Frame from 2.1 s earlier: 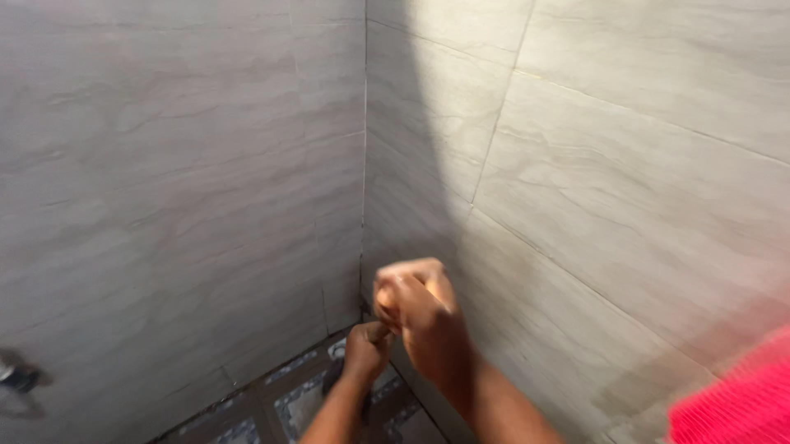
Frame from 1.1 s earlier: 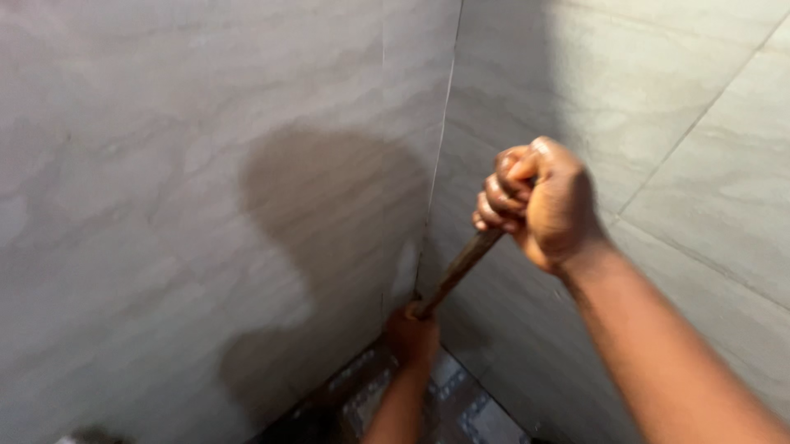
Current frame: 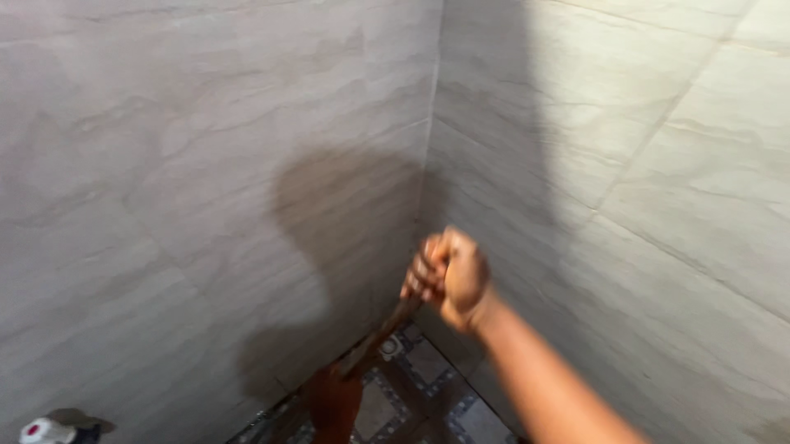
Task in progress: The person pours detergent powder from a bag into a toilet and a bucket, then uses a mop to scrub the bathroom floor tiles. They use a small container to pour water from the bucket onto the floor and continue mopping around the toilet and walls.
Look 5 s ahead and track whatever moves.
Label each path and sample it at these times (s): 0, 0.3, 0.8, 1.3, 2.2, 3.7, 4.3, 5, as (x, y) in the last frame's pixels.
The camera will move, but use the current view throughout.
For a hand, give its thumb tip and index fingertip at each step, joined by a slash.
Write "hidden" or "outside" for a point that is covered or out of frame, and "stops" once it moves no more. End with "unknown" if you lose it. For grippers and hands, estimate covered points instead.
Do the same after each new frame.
wooden-handled string mop: (368, 345) (432, 282) (487, 305) (481, 359) outside outside outside outside
left hand: (384, 331)/(379, 345) (441, 291)/(433, 310) (496, 326)/(482, 336) (503, 386)/(489, 392) outside unknown
right hand: (437, 245)/(447, 265) (511, 186)/(536, 207) (658, 244)/(671, 268) (716, 306)/(749, 341) outside unknown

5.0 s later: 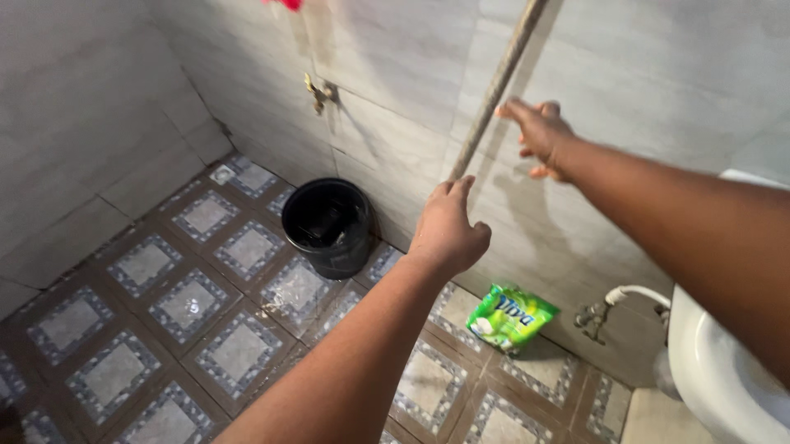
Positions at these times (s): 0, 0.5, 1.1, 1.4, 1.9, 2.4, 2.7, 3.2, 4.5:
green Viva detergent bag: (510, 318) (510, 318) (510, 318) (510, 318) (510, 318) (495, 341) (468, 361) (301, 370) outside
left hand: (476, 227)/(467, 176) (470, 320)/(473, 282) (459, 325)/(466, 298) (461, 322)/(466, 293) (453, 317)/(465, 290) (450, 323)/(465, 299) (448, 360)/(464, 329) (302, 322)/(298, 324) outside
right hand: (499, 110)/(530, 112) (504, 301)/(534, 293) (516, 324)/(531, 309) (512, 332)/(526, 319) (534, 326)/(545, 316) (529, 331)/(528, 325) (483, 350)/(484, 349) (330, 296)/(333, 298) outside

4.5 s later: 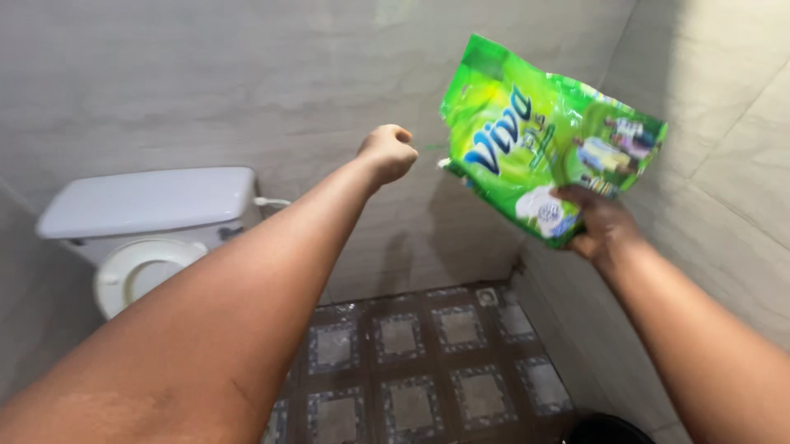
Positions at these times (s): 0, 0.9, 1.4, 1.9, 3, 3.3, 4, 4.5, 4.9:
green Viva detergent bag: (543, 142) (525, 108) (508, 108) (499, 119) (488, 93) (494, 94) (515, 112) (518, 143) (536, 131)
left hand: (406, 155)/(406, 140) (437, 151)/(457, 161) (449, 144)/(461, 144) (435, 160)/(446, 151) (440, 159)/(454, 161) (441, 166)/(459, 163) (443, 182)/(452, 178) (446, 211)/(454, 210) (429, 167)/(440, 177)
right hand: (556, 191)/(553, 182) (547, 138)/(547, 126) (539, 122)/(540, 120) (534, 125)/(526, 126) (516, 68)/(519, 75) (516, 67)/(519, 72) (561, 91)/(551, 99) (569, 168)/(551, 165) (599, 151)/(577, 148)

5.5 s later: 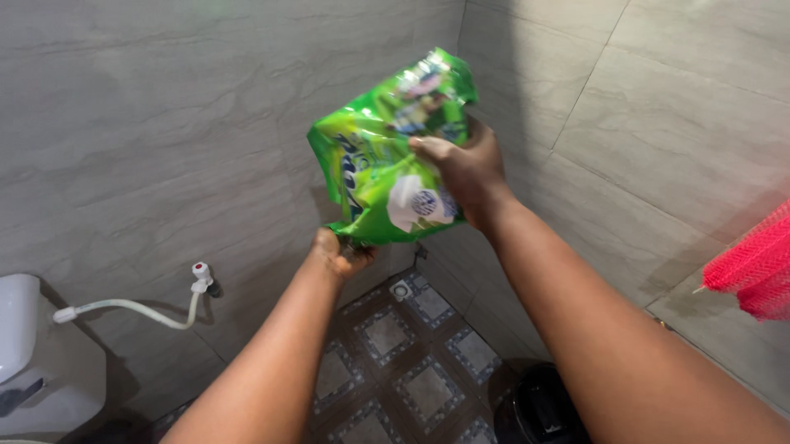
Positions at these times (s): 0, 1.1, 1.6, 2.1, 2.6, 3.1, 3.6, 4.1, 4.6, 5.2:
green Viva detergent bag: (393, 158) (376, 132) (417, 151) (444, 250) (489, 374) outside hidden hidden hidden hidden
left hand: (343, 216)/(364, 211) (330, 219)/(347, 205) (340, 234)/(345, 229) (319, 287)/(324, 279) (293, 372)/(286, 376) outside outside outside outside outside
right hand: (417, 140)/(424, 124) (400, 117)/(400, 96) (472, 126)/(452, 118) (527, 257)/(491, 236) (591, 387)/(546, 338) outside unknown

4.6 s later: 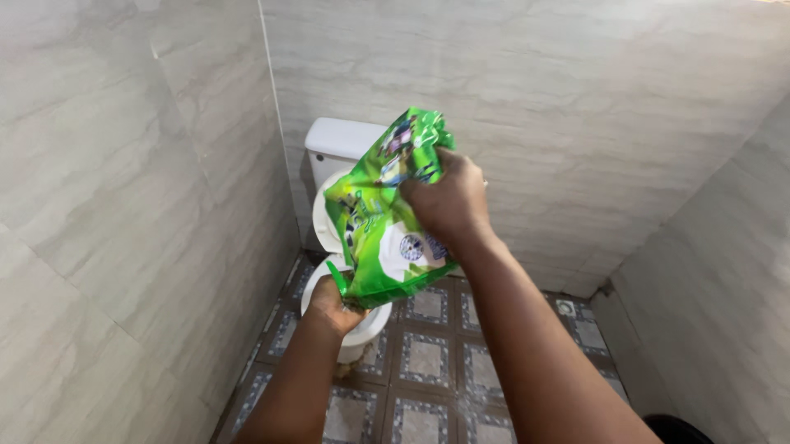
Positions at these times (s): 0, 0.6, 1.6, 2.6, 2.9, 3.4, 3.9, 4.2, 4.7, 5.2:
green Viva detergent bag: (385, 216) (275, 143) (310, 205) (317, 88) (319, 109) (326, 142) (327, 135) (328, 123) (299, 189) (350, 277)
left hand: (349, 264)/(365, 257) (279, 212)/(295, 203) (278, 158)/(289, 158) (320, 177)/(330, 171) (306, 171)/(320, 171) (291, 221)/(294, 227) (294, 213)/(290, 221) (298, 242)/(291, 250) (281, 286)/(278, 293) (313, 295)/(335, 295)
right hand: (408, 186)/(429, 153) (288, 108)/(302, 103) (304, 229)/(293, 224) (326, 75)/(333, 53) (337, 89)/(342, 74) (360, 141)/(354, 140) (360, 130)/(355, 131) (367, 122)/(359, 119) (347, 175)/(351, 160) (381, 249)/(404, 221)

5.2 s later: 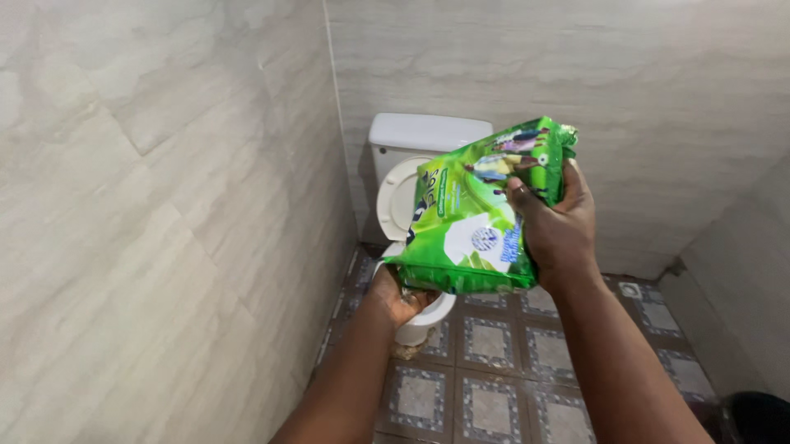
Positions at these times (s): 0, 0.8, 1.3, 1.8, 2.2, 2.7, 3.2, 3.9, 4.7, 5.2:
green Viva detergent bag: (475, 212) outside outside outside outside outside outside outside outside outside
left hand: (406, 251)/(425, 250) (608, 317)/(645, 325) (766, 350)/(752, 356) (789, 414)/(743, 388) outside outside outside outside (562, 405)/(551, 394) (598, 416)/(586, 403)
right hand: (509, 182)/(526, 158) outside outside outside outside outside outside outside outside outside

